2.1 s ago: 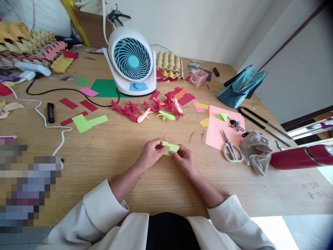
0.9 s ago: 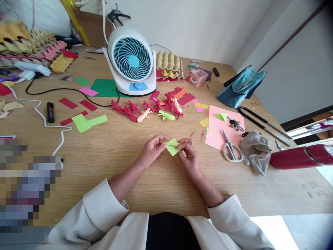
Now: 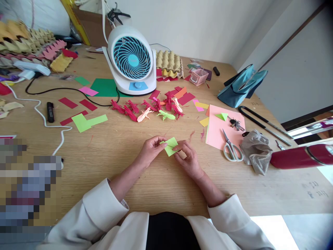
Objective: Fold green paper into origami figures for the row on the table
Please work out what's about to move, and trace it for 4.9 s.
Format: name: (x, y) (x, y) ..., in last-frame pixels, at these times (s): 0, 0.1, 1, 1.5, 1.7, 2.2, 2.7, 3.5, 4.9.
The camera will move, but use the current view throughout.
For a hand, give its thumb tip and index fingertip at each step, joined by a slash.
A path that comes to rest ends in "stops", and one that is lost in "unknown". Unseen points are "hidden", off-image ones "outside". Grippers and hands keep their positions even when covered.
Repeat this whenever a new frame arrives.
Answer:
left hand: (170, 143)/(168, 142) (171, 144)/(170, 141) (173, 149)/(172, 142) (174, 149)/(170, 147) (174, 150)/(171, 148) (174, 150)/(169, 149) (174, 149)/(170, 149) (176, 151)/(172, 150) (171, 153)/(169, 150)
right hand: (176, 153)/(174, 153) (176, 153)/(174, 152) (175, 154)/(173, 153) (175, 152)/(177, 153) (175, 149)/(178, 150) (174, 150)/(179, 147) (175, 148)/(177, 151) (173, 149)/(177, 152) (171, 151)/(173, 154)

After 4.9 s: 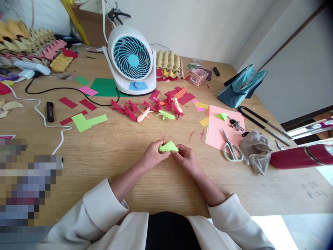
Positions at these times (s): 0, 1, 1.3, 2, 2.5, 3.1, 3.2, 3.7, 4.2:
left hand: (171, 153)/(169, 150) (171, 147)/(168, 144) (172, 147)/(170, 145) (171, 146)/(165, 151) (172, 145)/(165, 149) (170, 144)/(164, 149) (170, 144)/(164, 149) (172, 146)/(172, 145) (173, 148)/(170, 147)
right hand: (171, 151)/(173, 154) (172, 150)/(175, 154) (172, 150)/(176, 155) (170, 152)/(171, 156) (171, 151)/(174, 158) (171, 151)/(175, 158) (171, 151)/(175, 158) (170, 153)/(174, 160) (176, 149)/(175, 147)

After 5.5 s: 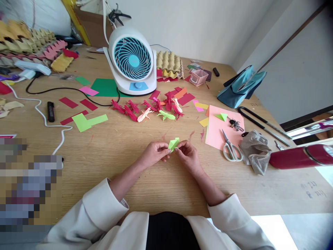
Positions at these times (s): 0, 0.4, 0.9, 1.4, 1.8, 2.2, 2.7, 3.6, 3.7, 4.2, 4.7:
left hand: (174, 151)/(172, 152) (173, 153)/(169, 155) stops

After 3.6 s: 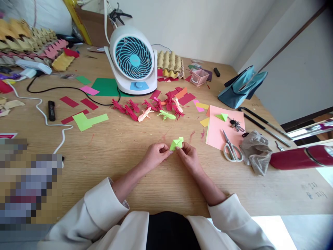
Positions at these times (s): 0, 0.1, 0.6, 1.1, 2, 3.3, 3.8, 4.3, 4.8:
lime green folded origami paper: (176, 143) (177, 143) (177, 143) (178, 143) (173, 149) (170, 152) stops
right hand: (175, 147)/(179, 152) (176, 147)/(180, 152) (173, 150)/(176, 152) (174, 149)/(176, 152) (170, 156)/(169, 158) (174, 150)/(174, 160) (171, 153)/(173, 161) stops

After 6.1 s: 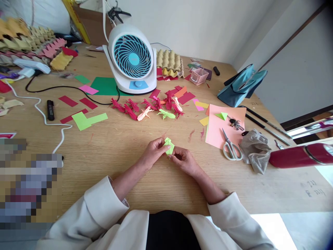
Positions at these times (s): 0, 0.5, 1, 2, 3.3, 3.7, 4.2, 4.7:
left hand: (172, 146)/(167, 149) (174, 147)/(170, 149) (173, 149)/(171, 150) (175, 150)/(167, 153) (172, 148)/(172, 152) (171, 148)/(171, 142) (175, 156)/(176, 149) (170, 148)/(175, 147)
right hand: (169, 155)/(174, 160) (169, 156)/(173, 159) (168, 155)/(172, 159) (174, 147)/(176, 153) (176, 146)/(177, 141) (175, 146)/(174, 146) stops

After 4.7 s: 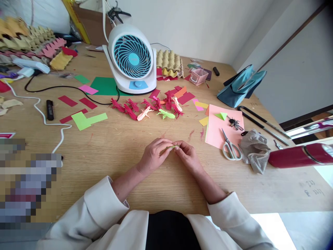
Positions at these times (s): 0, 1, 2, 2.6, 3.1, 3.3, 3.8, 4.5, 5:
lime green folded origami paper: (171, 147) (170, 147) (170, 158) stops
left hand: (170, 148)/(175, 147) (167, 146)/(168, 144) (169, 155)/(169, 157) (168, 159)/(168, 162) (168, 163)/(171, 160) (166, 164)/(172, 161) (167, 165)/(175, 160) (166, 166)/(173, 160) (167, 163)/(171, 162)
right hand: (175, 147)/(172, 146) (173, 150)/(174, 146) (176, 156)/(174, 158) (178, 160)/(175, 163) (178, 160)/(175, 162) (180, 162)/(175, 163) (181, 160)/(177, 161) (179, 160)/(176, 161) (176, 159)/(175, 159)

